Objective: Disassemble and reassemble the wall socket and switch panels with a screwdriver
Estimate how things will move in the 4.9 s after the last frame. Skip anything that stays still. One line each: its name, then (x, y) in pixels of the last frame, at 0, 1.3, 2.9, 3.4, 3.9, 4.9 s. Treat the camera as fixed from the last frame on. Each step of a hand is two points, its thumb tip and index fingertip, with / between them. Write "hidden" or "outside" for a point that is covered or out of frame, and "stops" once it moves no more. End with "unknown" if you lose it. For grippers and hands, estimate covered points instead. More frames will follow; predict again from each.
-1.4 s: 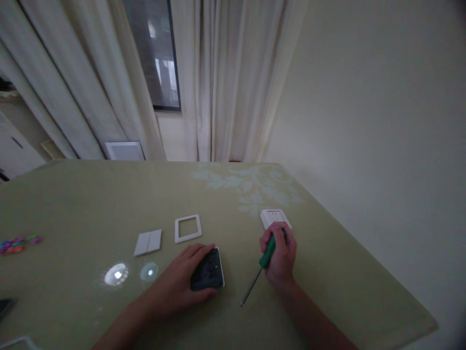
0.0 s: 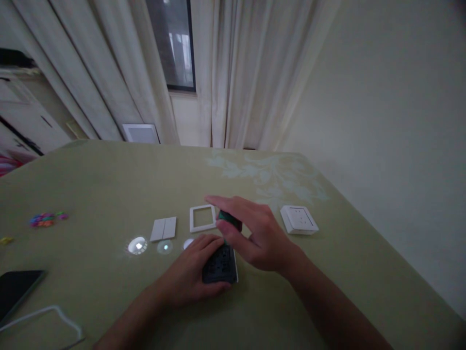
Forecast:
green-handled screwdriver: (229, 224) (236, 239) (262, 238) (217, 246) (263, 243) hidden
white switch box with dark inner face: (220, 264) (221, 263) (189, 231) (203, 245) (206, 239) (214, 228)
left hand: (226, 283)/(232, 244) (225, 283)/(232, 242) (190, 222)/(189, 204) (185, 224)/(203, 218) (197, 229)/(205, 226) (205, 228)/(203, 221)
right hand: (223, 226)/(208, 207) (232, 237)/(217, 218) (252, 206)/(247, 194) (192, 272)/(202, 228) (208, 262)/(207, 218) (219, 250)/(216, 213)

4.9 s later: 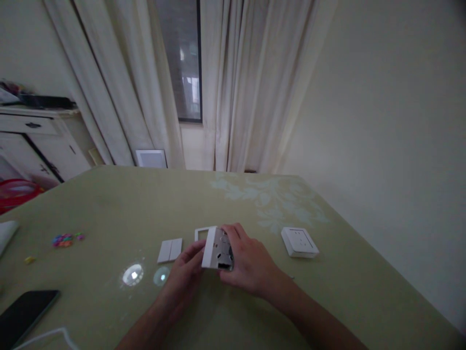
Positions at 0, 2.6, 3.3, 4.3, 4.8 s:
green-handled screwdriver: hidden (254, 255) (247, 259) (282, 272) (286, 274)
white switch box with dark inner face: (218, 249) (210, 265) (206, 265) (205, 288) (206, 292)
left hand: (209, 248)/(207, 242) (189, 255)/(193, 265) (186, 254)/(186, 269) (209, 254)/(208, 249) (214, 272)/(220, 277)
right hand: (222, 271)/(220, 233) (235, 294)/(218, 229) (226, 304)/(213, 233) (219, 319)/(217, 273) (226, 305)/(222, 275)

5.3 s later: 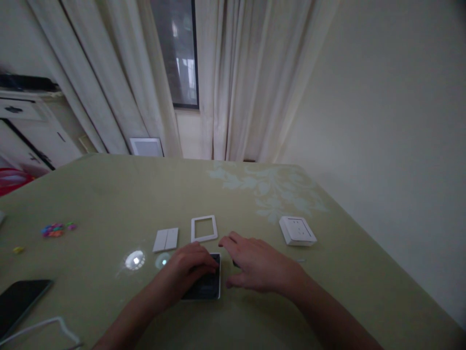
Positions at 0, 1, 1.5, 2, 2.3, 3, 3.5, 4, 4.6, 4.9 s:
green-handled screwdriver: (237, 263) (236, 268) (236, 268) (239, 257) (271, 247) (244, 270) (243, 269) (241, 266) (232, 268) (232, 268)
white switch box with dark inner face: (202, 278) (205, 278) (206, 278) (207, 280) (206, 280) (216, 300) stops
left hand: (212, 264)/(216, 272) (213, 273)/(214, 279) (217, 272)/(214, 276) (218, 266)/(217, 270) (213, 254)/(215, 258) (224, 266)/(223, 271) stops
right hand: (226, 285)/(221, 255) (225, 292)/(219, 259) (224, 291)/(218, 258) (222, 271)/(220, 247) (292, 209)/(289, 241) (249, 228)/(255, 260) (250, 229)/(251, 261) (250, 232)/(243, 256) (230, 258)/(217, 240) (231, 269)/(212, 242)

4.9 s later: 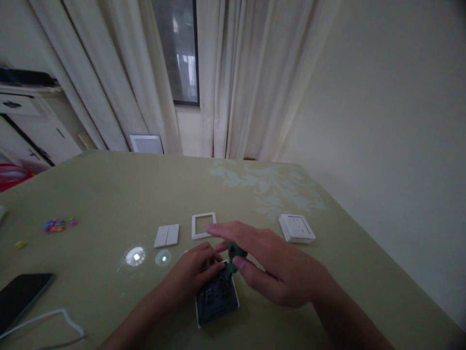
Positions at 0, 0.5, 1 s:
right hand: (232, 264)/(213, 238) (226, 256)/(232, 252) (225, 271)/(219, 250)

